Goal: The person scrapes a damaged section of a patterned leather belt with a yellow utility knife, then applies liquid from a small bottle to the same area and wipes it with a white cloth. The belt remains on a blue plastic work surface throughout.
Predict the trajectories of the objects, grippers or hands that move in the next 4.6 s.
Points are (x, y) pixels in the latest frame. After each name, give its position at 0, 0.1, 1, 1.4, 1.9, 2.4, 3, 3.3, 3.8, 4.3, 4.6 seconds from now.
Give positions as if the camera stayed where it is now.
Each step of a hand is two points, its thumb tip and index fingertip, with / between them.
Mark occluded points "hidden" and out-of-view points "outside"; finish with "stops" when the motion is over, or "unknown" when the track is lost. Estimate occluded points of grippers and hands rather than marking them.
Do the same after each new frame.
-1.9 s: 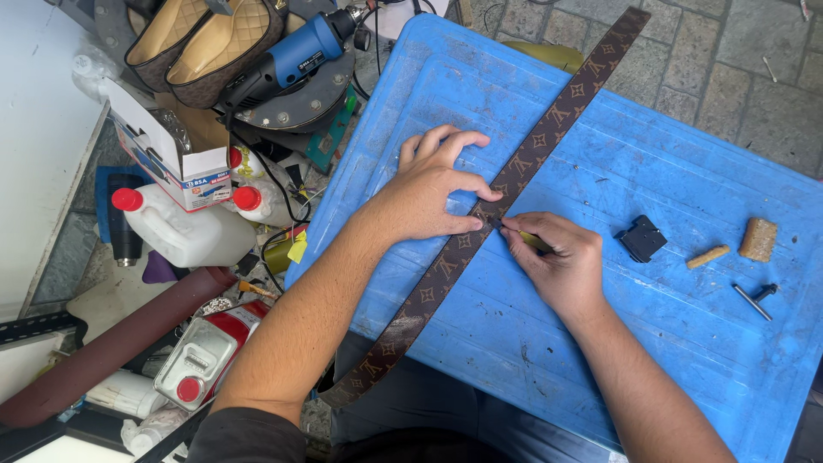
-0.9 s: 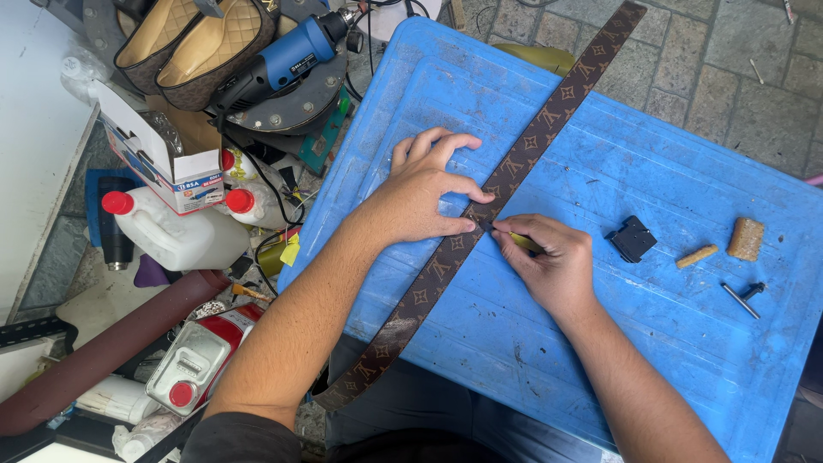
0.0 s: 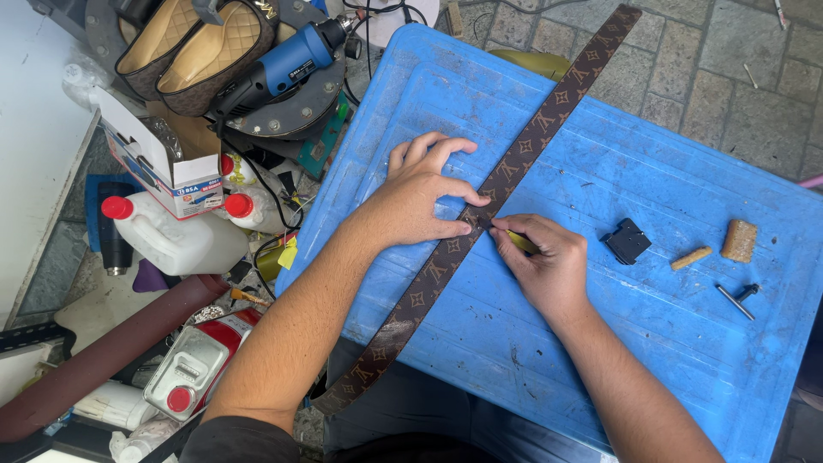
yellow utility knife: (517, 239) (517, 240) (516, 239) (516, 238) (513, 240) (515, 239) (518, 239) (537, 231) (543, 214) stops
left hand: (465, 241)/(480, 210) (466, 241)/(481, 209) (465, 242)/(480, 208) (465, 242)/(480, 208) (465, 241)/(481, 207) (464, 241)/(479, 208) (465, 239)/(481, 206) (477, 235)/(477, 209) (477, 232)/(473, 207) (480, 232)/(475, 208) (472, 234)/(478, 210)
right hand: (496, 232)/(499, 223) (493, 236)/(494, 224) (494, 234)/(495, 223) (495, 233)/(496, 222) (492, 235)/(493, 224) (493, 233)/(496, 223) (496, 234)/(499, 224) (516, 221)/(521, 210) (537, 215)/(543, 197) (541, 215)/(549, 195) (540, 216)/(549, 197)

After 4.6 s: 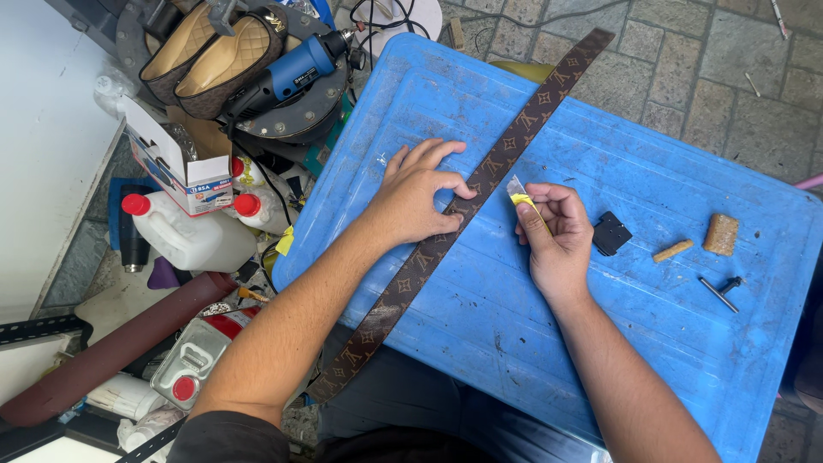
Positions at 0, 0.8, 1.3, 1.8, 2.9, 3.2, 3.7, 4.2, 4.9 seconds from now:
brown patterned leather belt: (459, 211) (459, 217) (454, 215) (454, 226) (486, 232) stops
yellow utility knife: (525, 205) (523, 202) (521, 201) (505, 234) (526, 240) stops
left hand: (460, 226)/(464, 203) (459, 225)/(459, 216) (466, 230)/(463, 223) (456, 238)/(456, 205) (495, 244)/(478, 231) stops
right hand: (523, 207)/(531, 189) (523, 205)/(529, 189) (520, 207)/(525, 190) (489, 234)/(491, 219) (507, 237)/(509, 224) stops

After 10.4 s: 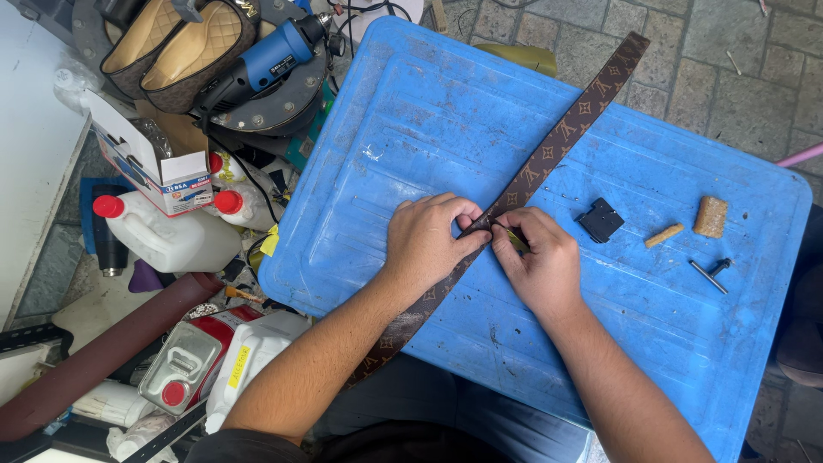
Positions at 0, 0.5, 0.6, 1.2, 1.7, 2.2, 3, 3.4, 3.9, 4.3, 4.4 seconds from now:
right hand: (492, 231)/(503, 226) (496, 229)/(504, 224) (498, 228)/(506, 222) (496, 228)/(504, 223) (493, 229)/(502, 223) (496, 228)/(505, 222) (494, 228)/(502, 223) (495, 231)/(504, 225) (493, 230)/(502, 224) (494, 230)/(502, 224) (507, 221)/(516, 217)

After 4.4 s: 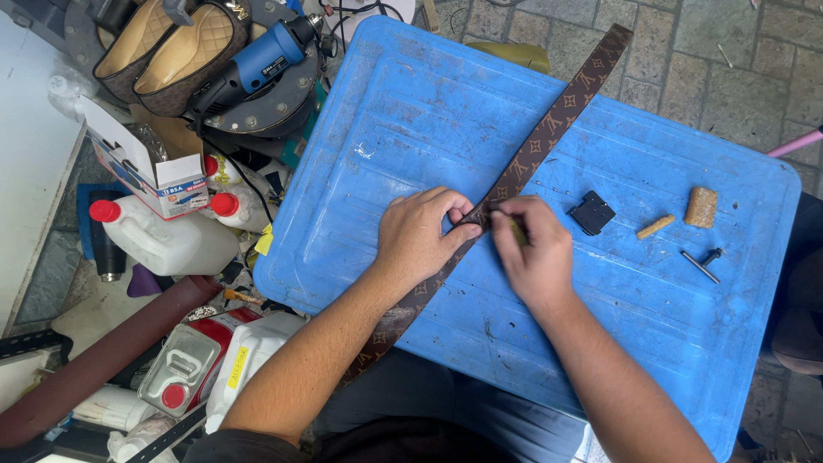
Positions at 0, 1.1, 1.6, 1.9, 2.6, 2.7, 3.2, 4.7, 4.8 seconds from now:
brown patterned leather belt: (473, 221) (507, 222) (503, 216) (508, 214) (508, 214) (508, 217) (501, 200) (515, 219) (515, 219)
yellow utility knife: (516, 230) (541, 244) (535, 247) (543, 243) (541, 243) (542, 241) (538, 235) hidden hidden
left hand: (479, 232)/(465, 216) (510, 197)/(525, 155) (512, 199)/(530, 171) (510, 230)/(538, 166) (510, 214)/(534, 169) (506, 235)/(536, 175) (498, 218)/(527, 169) (512, 238)/(530, 199) (513, 238)/(528, 199)
right hand: (499, 214)/(508, 211) (504, 249)/(526, 208) (505, 253)/(523, 214) (510, 249)/(526, 210) (508, 253)/(526, 212) (509, 252)/(527, 211) (518, 244)/(522, 208) (536, 221)/(542, 212) (535, 222)/(542, 212)

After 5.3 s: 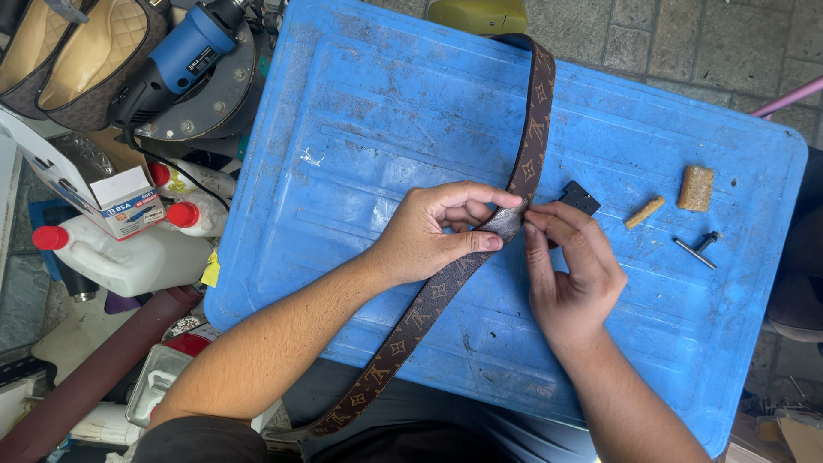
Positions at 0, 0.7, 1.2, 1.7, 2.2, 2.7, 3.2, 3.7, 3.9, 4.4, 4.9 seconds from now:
brown patterned leather belt: (502, 226) (481, 222) (487, 222) (487, 222) (486, 223) (488, 222) (488, 221) stops
left hand: (498, 244)/(512, 201) (488, 242)/(518, 187) (488, 246)/(514, 189) (488, 245)/(512, 189) (487, 246)/(511, 189) (484, 246)/(510, 190) (486, 247)/(511, 191) (485, 246)/(512, 189) (485, 247)/(512, 186) (486, 245)/(511, 181) (484, 245)/(516, 172)
right hand: (527, 225)/(533, 217) (509, 226)/(516, 220) (500, 230)/(509, 227) (503, 227)/(511, 221) (503, 227)/(510, 220) (500, 231)/(505, 224) (501, 233)/(507, 227) (502, 233)/(507, 227) (500, 233)/(506, 226) (501, 233)/(506, 227) (516, 230)/(521, 213)

